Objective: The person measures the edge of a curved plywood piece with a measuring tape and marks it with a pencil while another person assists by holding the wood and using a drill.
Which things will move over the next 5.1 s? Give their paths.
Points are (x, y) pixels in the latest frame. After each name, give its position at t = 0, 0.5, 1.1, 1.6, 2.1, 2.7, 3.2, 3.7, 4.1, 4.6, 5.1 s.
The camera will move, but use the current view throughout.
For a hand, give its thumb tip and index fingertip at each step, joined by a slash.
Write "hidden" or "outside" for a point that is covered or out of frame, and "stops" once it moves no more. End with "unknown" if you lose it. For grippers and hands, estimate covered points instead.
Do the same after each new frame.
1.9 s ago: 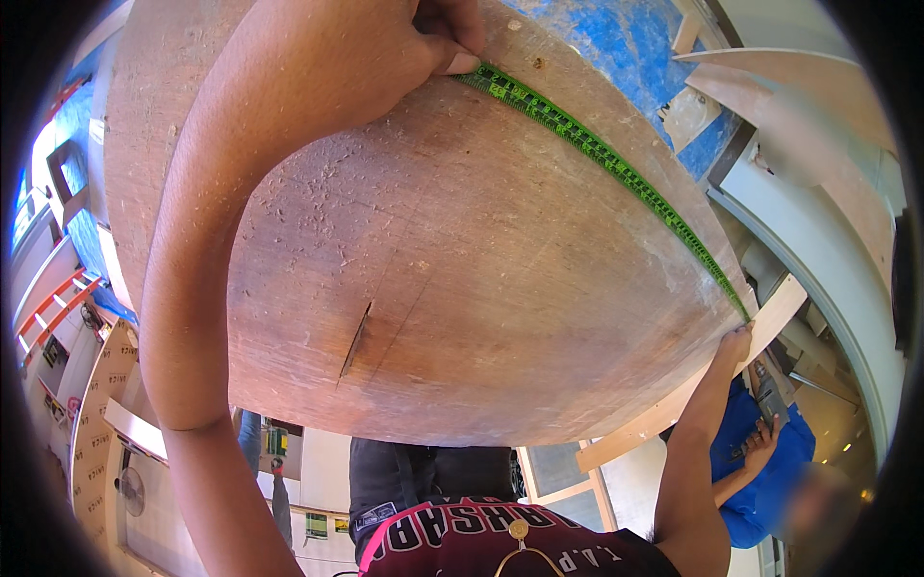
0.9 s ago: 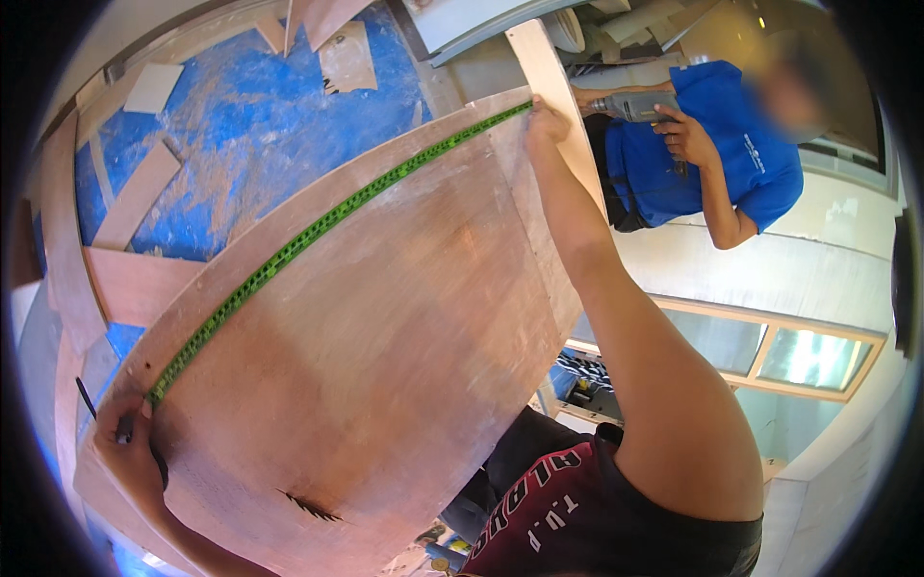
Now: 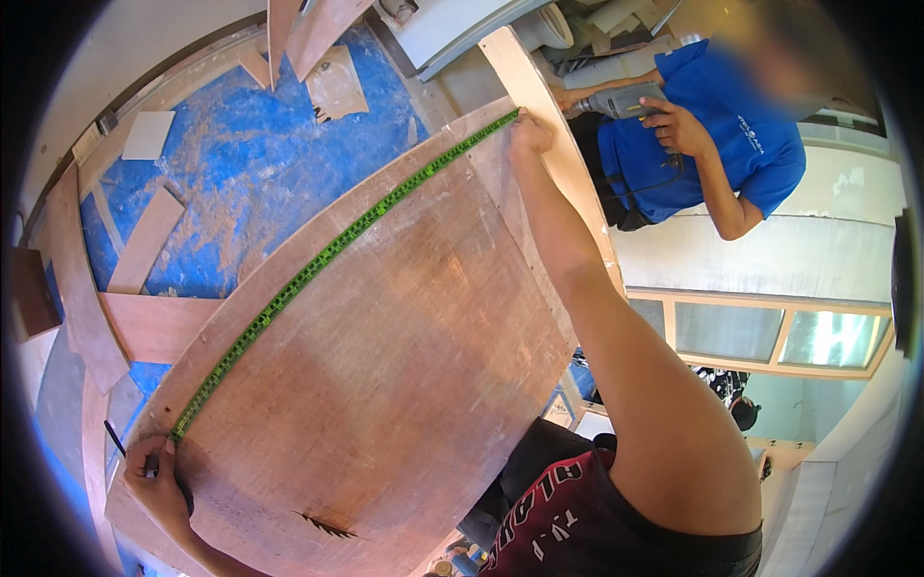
green measuring tape: (332, 251) (331, 250) (323, 259) (321, 260) (254, 322) (240, 330) (255, 314) (271, 285) (244, 312) (224, 347) (269, 284)
long pale wooden strip: (570, 166) (570, 166) (572, 174) (571, 170) (572, 190) (571, 182) stops
left hand: (165, 445)/(161, 443) (165, 445)/(160, 441) (163, 443)/(159, 441) (164, 441)/(159, 438) (163, 430)/(156, 423) (164, 422)/(158, 414) (159, 419)/(153, 412) (154, 423)/(150, 416) (153, 415)/(145, 407) (153, 411)/(148, 403) (153, 405)/(146, 396)
right hand: (520, 108)/(519, 115) (536, 117)/(534, 120) (546, 81)/(553, 70) (556, 59)/(547, 81) (532, 74)/(541, 59) (359, 265)/(330, 243) (358, 276)/(327, 251) (346, 280)/(316, 253) (350, 271)/(319, 245) unknown

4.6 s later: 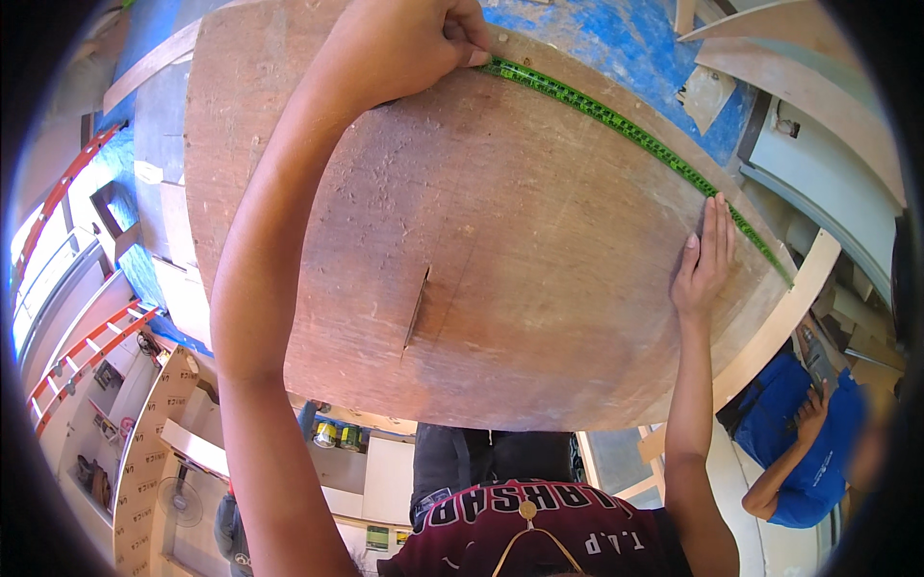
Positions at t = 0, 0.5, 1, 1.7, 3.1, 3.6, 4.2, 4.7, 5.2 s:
green measuring tape: (657, 150) (688, 170) (696, 176) (695, 173) (687, 171) (653, 143) (687, 172) (656, 148) (689, 176)
left hand: (476, 47)/(477, 36) (469, 45)/(471, 32) (474, 37)/(462, 22) (382, 30)/(381, 20) (395, 38)/(387, 29) stops

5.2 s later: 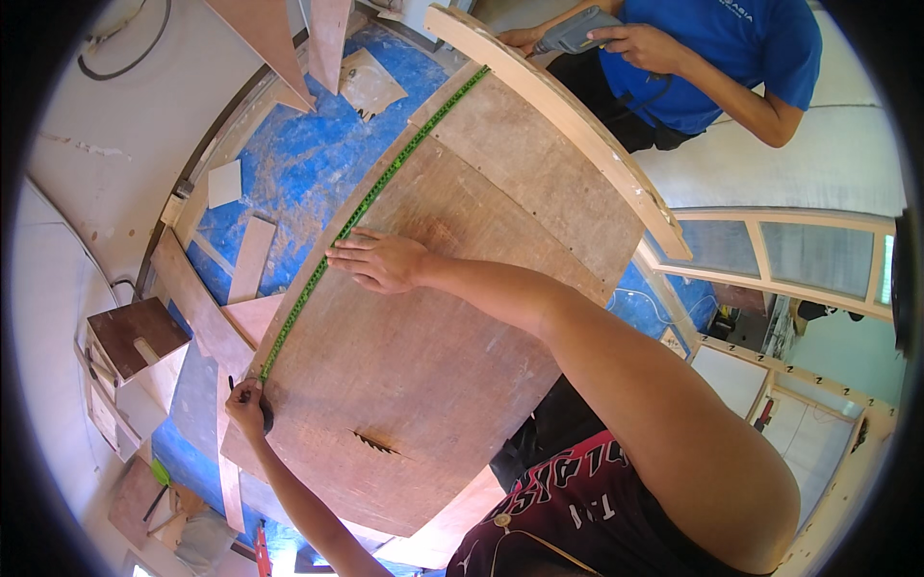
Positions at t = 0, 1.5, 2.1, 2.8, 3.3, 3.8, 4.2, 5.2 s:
green measuring tape: (358, 213) (354, 218) (318, 272) (300, 301) (299, 303) (320, 270) (325, 263) (299, 302)
right hand: (355, 280)/(332, 258) (354, 277)/(330, 258) (360, 264)/(334, 253) (367, 255)/(341, 240) (366, 256)/(341, 241) (365, 265)/(339, 246) (370, 258)/(343, 238) (364, 250)/(344, 232)

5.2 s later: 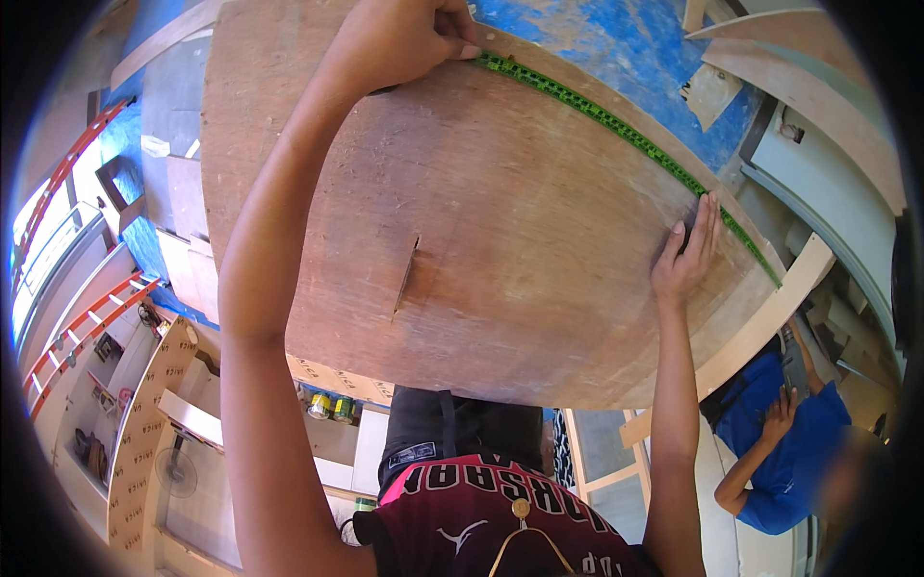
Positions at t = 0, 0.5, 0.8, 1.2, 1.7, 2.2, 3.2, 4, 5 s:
green measuring tape: (642, 143) (681, 172) (683, 184) (683, 182) (683, 183) (680, 181) (665, 165) (649, 177) (655, 185)
left hand: (473, 44)/(468, 30) (438, 37)/(431, 27) (429, 38)/(429, 31) (433, 34)/(427, 29) (435, 36)/(426, 30) (421, 35)/(423, 29) (423, 24)/(391, 38) (464, 53)/(463, 42) (470, 65)/(466, 51)
right hand: (686, 222)/(705, 196) (677, 223)/(703, 196) (674, 226)/(699, 200) (671, 222)/(698, 196) (670, 222)/(698, 196) (671, 222)/(697, 196) (659, 214)/(695, 189) (668, 233)/(691, 208) unknown

